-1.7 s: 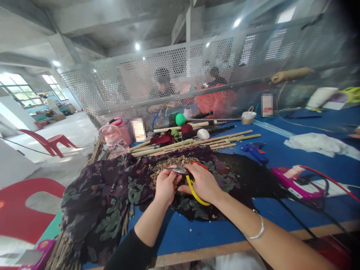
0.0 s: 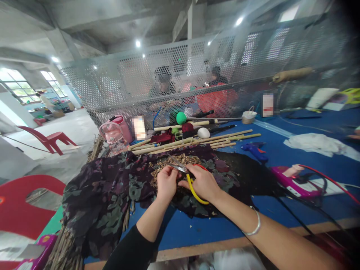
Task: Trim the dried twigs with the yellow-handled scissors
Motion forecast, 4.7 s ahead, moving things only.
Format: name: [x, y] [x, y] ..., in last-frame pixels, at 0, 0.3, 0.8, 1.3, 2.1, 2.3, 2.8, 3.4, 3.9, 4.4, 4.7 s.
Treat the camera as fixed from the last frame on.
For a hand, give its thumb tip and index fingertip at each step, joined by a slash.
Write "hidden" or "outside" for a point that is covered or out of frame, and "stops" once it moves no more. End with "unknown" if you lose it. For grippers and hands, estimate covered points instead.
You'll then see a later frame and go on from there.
yellow-handled scissors: [188, 174] [188, 174] [188, 173] [188, 173] [189, 174] [187, 173] [195, 168] stops
left hand: [179, 167]/[180, 169] [177, 166]/[177, 168] [179, 166]/[178, 166] [179, 166]/[179, 167] [178, 169]/[180, 172] [170, 167]/[173, 167] [154, 168]/[156, 164] [153, 166]/[154, 164] [151, 162]/[149, 156] [155, 162]/[157, 161] [162, 164]/[160, 160]
right hand: [181, 181]/[184, 168] [181, 180]/[183, 168] [181, 182]/[184, 168] [180, 183]/[183, 167] [182, 182]/[184, 169] [182, 182]/[185, 168] [188, 173]/[191, 160] stops

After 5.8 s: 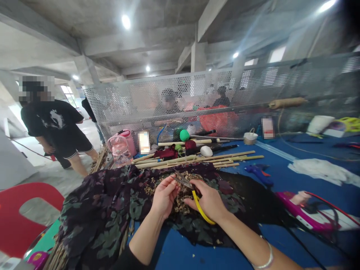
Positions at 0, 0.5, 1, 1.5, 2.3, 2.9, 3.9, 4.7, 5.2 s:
left hand: [176, 181]/[174, 176] [182, 186]/[172, 173] [182, 185]/[171, 175] [147, 180]/[149, 175] [159, 190]/[161, 188] [168, 179]/[168, 182] [177, 181]/[176, 188] [179, 184]/[179, 190] [180, 187]/[181, 194]
right hand: [189, 198]/[189, 183] [184, 206]/[186, 185] [185, 207]/[187, 188] [190, 194]/[192, 181] [191, 191]/[194, 181] [190, 193]/[192, 182] [187, 201]/[186, 189] [187, 203]/[187, 186] [187, 208]/[185, 189]

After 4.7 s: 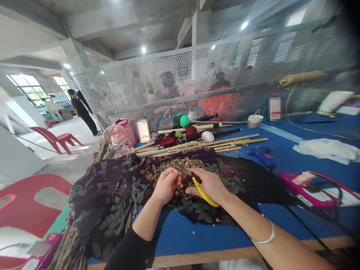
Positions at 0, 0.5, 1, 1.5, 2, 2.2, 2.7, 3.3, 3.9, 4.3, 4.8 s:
yellow-handled scissors: [193, 177] [193, 179] [193, 179] [192, 160] [187, 162] [186, 161] [192, 172] [189, 176] [188, 175] [187, 174] [190, 173]
left hand: [178, 170]/[179, 176] [179, 173]/[181, 180] [178, 171]/[178, 173] [181, 172]/[181, 178] [180, 172]/[183, 169] [181, 173]/[183, 173] [177, 169]/[178, 169] [177, 172]/[178, 170] [176, 171]/[178, 172] [175, 170]/[177, 173] [150, 167]/[152, 170]
right hand: [187, 188]/[187, 171] [187, 192]/[185, 175] [187, 190]/[185, 174] [184, 165]/[184, 164] [182, 166]/[177, 163] [182, 168]/[178, 164] [183, 181]/[185, 165] [181, 191]/[182, 168] [182, 187]/[184, 170] [182, 182]/[182, 170] [185, 180]/[186, 168]

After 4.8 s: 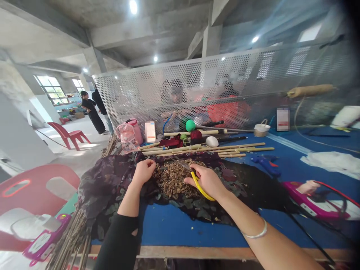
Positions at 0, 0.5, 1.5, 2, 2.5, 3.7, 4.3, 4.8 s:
left hand: [155, 164]/[156, 167] [153, 173]/[153, 168] [166, 173]/[165, 172] [162, 169]/[162, 168] [166, 167]/[168, 166] [175, 163]/[172, 161] [179, 169]/[171, 166] [179, 168]/[172, 169]
right hand: [187, 178]/[189, 167] [186, 176]/[189, 167] [185, 177]/[187, 168] [186, 176]/[188, 167] [188, 174]/[190, 166] [184, 181]/[188, 165] [181, 181]/[186, 166] [181, 183]/[185, 169]

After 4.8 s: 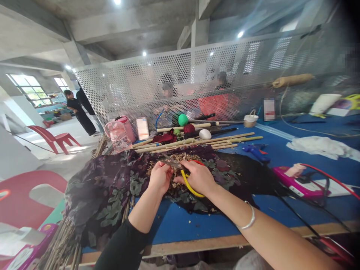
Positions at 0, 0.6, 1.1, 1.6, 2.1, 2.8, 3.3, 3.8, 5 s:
left hand: [173, 162]/[166, 164] [156, 169]/[156, 168] [157, 170]/[158, 172] [154, 174]/[155, 172] [155, 170]/[157, 171] [158, 165]/[159, 165] [167, 159]/[167, 156] [170, 162]/[167, 156] [170, 161]/[166, 157]
right hand: [176, 178]/[180, 163] [178, 173]/[182, 161] [180, 170]/[184, 159] [180, 169]/[183, 159] [180, 170]/[183, 160] [180, 171]/[183, 160] [181, 169]/[183, 158] [177, 177]/[180, 160] [179, 176]/[181, 160]

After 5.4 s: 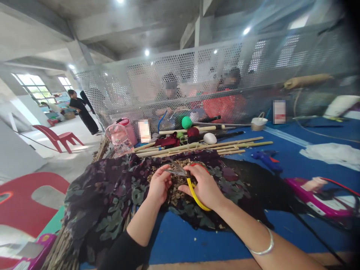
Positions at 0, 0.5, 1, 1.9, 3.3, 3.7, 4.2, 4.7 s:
left hand: [172, 170]/[169, 166] [168, 168]/[165, 167] [173, 170]/[169, 165] [178, 173]/[171, 165] [176, 172]/[168, 170] [175, 171]/[169, 171] [158, 168]/[156, 166] [155, 178]/[154, 173]
right hand: [181, 185]/[184, 169] [186, 184]/[187, 166] [182, 190]/[184, 170] [179, 193]/[184, 168] [179, 191]/[183, 171] [179, 190]/[183, 172] [185, 186]/[187, 168] [189, 186]/[190, 167]

